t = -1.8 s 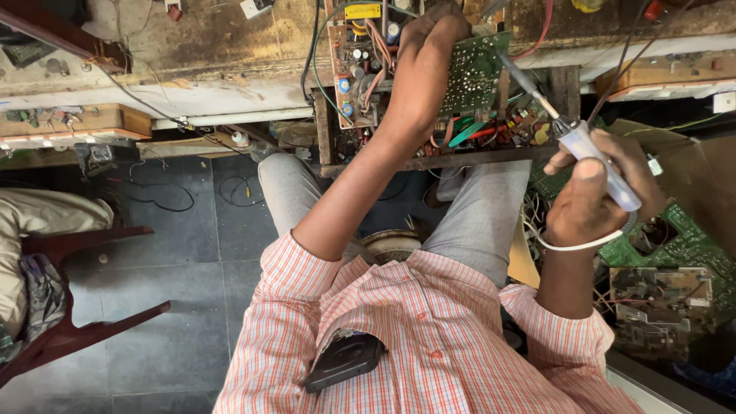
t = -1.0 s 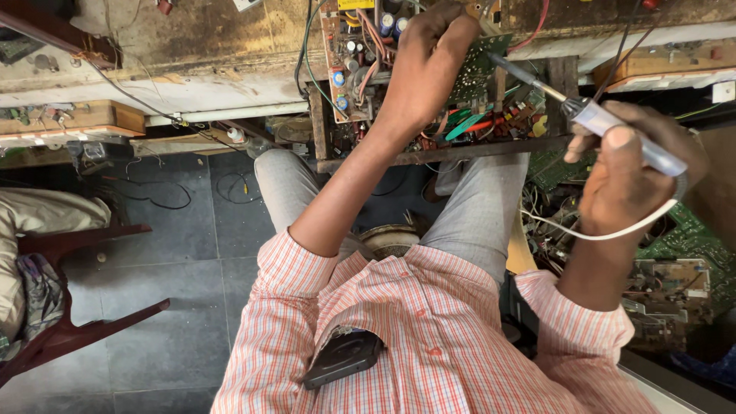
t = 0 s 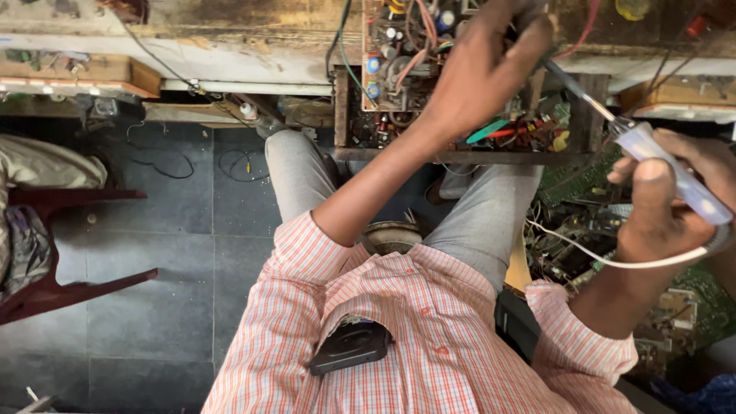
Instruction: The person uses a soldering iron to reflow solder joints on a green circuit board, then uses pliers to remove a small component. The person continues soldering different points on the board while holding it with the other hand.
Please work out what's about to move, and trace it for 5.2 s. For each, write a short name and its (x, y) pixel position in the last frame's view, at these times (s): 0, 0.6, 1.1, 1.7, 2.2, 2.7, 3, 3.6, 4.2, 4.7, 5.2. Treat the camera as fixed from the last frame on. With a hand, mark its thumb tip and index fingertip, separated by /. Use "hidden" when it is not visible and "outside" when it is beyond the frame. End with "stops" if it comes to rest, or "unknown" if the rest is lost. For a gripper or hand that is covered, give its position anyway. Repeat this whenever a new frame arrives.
soldering iron with pale lavender handle: (633, 139) (625, 149) (649, 124) (649, 77) (651, 44) (574, 147) (563, 142) (570, 143) (575, 140) (573, 135) (569, 133)
small green circuit board: hidden hidden (505, 75) (477, 77) (476, 77) (481, 70) (485, 69) (488, 71) (488, 74) (489, 68) (487, 66)
left hand: (534, 33)/(529, 13) (562, 40)/(551, 0) (503, 5)/outside (466, 7)/outside (461, 13)/outside (465, 10)/outside (473, 4)/outside (477, 3)/outside (484, 5)/outside outside outside
right hand: (644, 172)/(659, 155) (637, 177)/(655, 146) (664, 156)/(671, 129) (635, 94)/(663, 73) (645, 49)/(666, 38) (581, 170)/(604, 144) (565, 153)/(586, 133) (571, 158)/(590, 140) (575, 155)/(593, 133) (572, 150)/(591, 129) (567, 148)/(585, 126)

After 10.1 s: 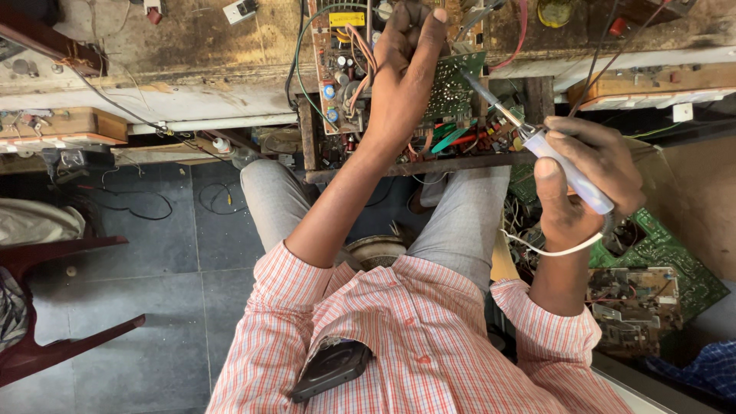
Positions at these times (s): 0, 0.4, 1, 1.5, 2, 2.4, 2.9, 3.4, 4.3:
soldering iron with pale lavender handle: (537, 143) (536, 141) (531, 128) (529, 129) (510, 156) (516, 163) (593, 193) (559, 188) (514, 178)
small green circuit board: (450, 86) (450, 85) (450, 82) (451, 83) (452, 83) (455, 89) (452, 103) (450, 117) (446, 113)
left hand: (438, 19)/(437, 33) (440, 20)/(441, 31) (432, 14)/(438, 20) (437, 17)/(444, 26) (436, 17)/(442, 27) (443, 18)/(449, 32) (478, 102)/(463, 114) (425, 65)/(427, 67) (431, 55)/(433, 63)
right hand: (539, 160)/(554, 136) (541, 158)/(556, 135) (563, 134)/(546, 125) (560, 134)/(543, 126) (511, 176)/(530, 155) (518, 189)/(536, 166) (610, 221)/(620, 199) (570, 212)/(580, 190) (518, 194)/(530, 178)

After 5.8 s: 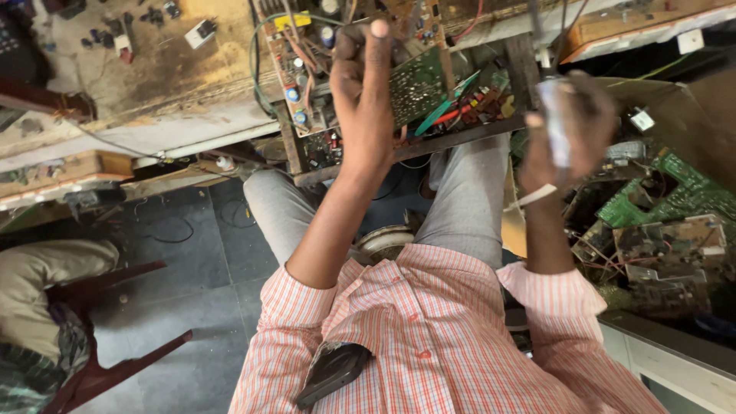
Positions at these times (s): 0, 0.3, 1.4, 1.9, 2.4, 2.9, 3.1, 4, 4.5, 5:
soldering iron with pale lavender handle: (549, 87) (516, 78) (578, 52) (493, 138) (492, 140) (495, 141) (494, 142) (496, 144) (496, 145) (543, 106)
left hand: (377, 35)/(385, 45) (375, 36)/(385, 53) (374, 22)/(385, 37) (381, 27)/(392, 36) (380, 31)/(392, 38) (382, 34)/(392, 42) (381, 35)/(392, 48) (384, 36)/(392, 49) (386, 38)/(392, 53) (379, 44)/(387, 61)
right hand: (540, 111)/(560, 89) (499, 96)/(497, 82) (587, 78)/(595, 47) (494, 150)/(507, 125) (494, 154)/(507, 129) (494, 155)/(509, 127) (497, 159)/(509, 129) (497, 160)/(511, 133) (497, 160)/(514, 132) (536, 130)/(555, 107)

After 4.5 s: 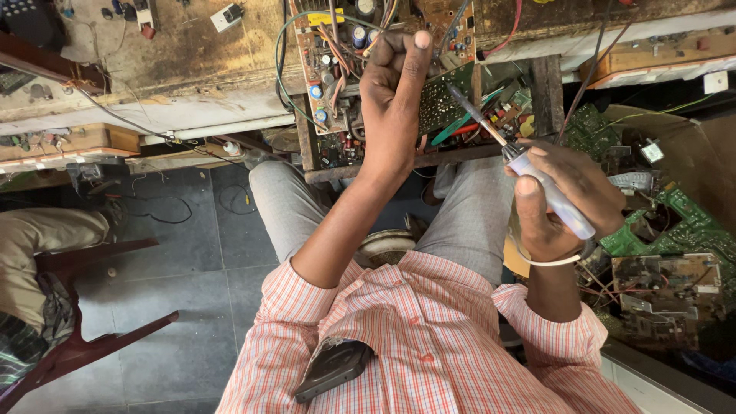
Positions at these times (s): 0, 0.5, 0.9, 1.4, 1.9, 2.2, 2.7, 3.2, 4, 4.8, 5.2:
soldering iron with pale lavender handle: (520, 162) (567, 128) (548, 96) (572, 40) (588, 94) (515, 158) (509, 155) (509, 155) (508, 159) (518, 156) (531, 155)
small green circuit board: (443, 100) (442, 100) (433, 104) (429, 99) (438, 93) (440, 94) (442, 93) (442, 94) (439, 94) (455, 87) (456, 85)
left hand: (420, 44)/(423, 59) (412, 49)/(416, 67) (402, 65)/(405, 76) (393, 52)/(402, 64) (396, 39)/(407, 36) (405, 35)/(415, 42) (408, 33)/(419, 32) (409, 34)/(419, 42) (411, 39)/(419, 49) (426, 39)/(435, 46) (427, 35)/(436, 42)
right hand: (520, 178)/(538, 151) (556, 151)/(579, 130) (530, 110)/(557, 95) (568, 48)/(582, 30) (601, 107)/(613, 79) (520, 173)/(536, 145) (510, 167)/(526, 140) (511, 169)/(527, 145) (512, 174)/(526, 147) (522, 175)/(535, 146) (537, 173)/(548, 143)

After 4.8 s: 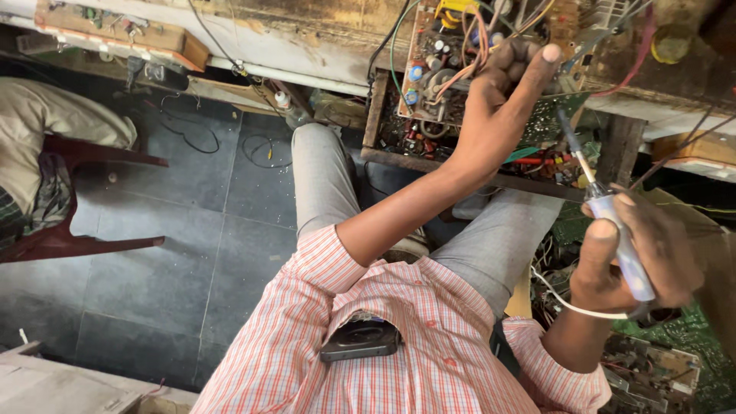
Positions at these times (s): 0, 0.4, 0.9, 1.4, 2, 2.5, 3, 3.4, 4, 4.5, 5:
soldering iron with pale lavender handle: (601, 204) (612, 207) (638, 205) (606, 214) (587, 200) (588, 201) (584, 203) (584, 202) (649, 177) (665, 119) (680, 96)
small green circuit board: (553, 117) (555, 116) (555, 118) (546, 118) (540, 118) (539, 119) (539, 118) (537, 118) (532, 119) (528, 118) (528, 115)
left hand: (547, 61)/(548, 71) (549, 58)/(550, 69) (544, 60)/(547, 71) (537, 52)/(540, 62) (536, 55)/(531, 74) (533, 55)/(527, 71) (531, 54)/(526, 70) (530, 54)/(528, 69) (527, 51)/(523, 65) (518, 54)/(516, 63) (519, 42)/(518, 46)
right hand: (602, 223)/(621, 200) (615, 226)/(632, 201) (615, 232)/(664, 207) (589, 230)/(630, 214) (573, 208)/(611, 194) (572, 212)/(613, 196) (568, 212)/(607, 197) (568, 210)/(607, 197) (624, 173)/(652, 163) (648, 130)/(677, 108) (665, 111)/(705, 85)

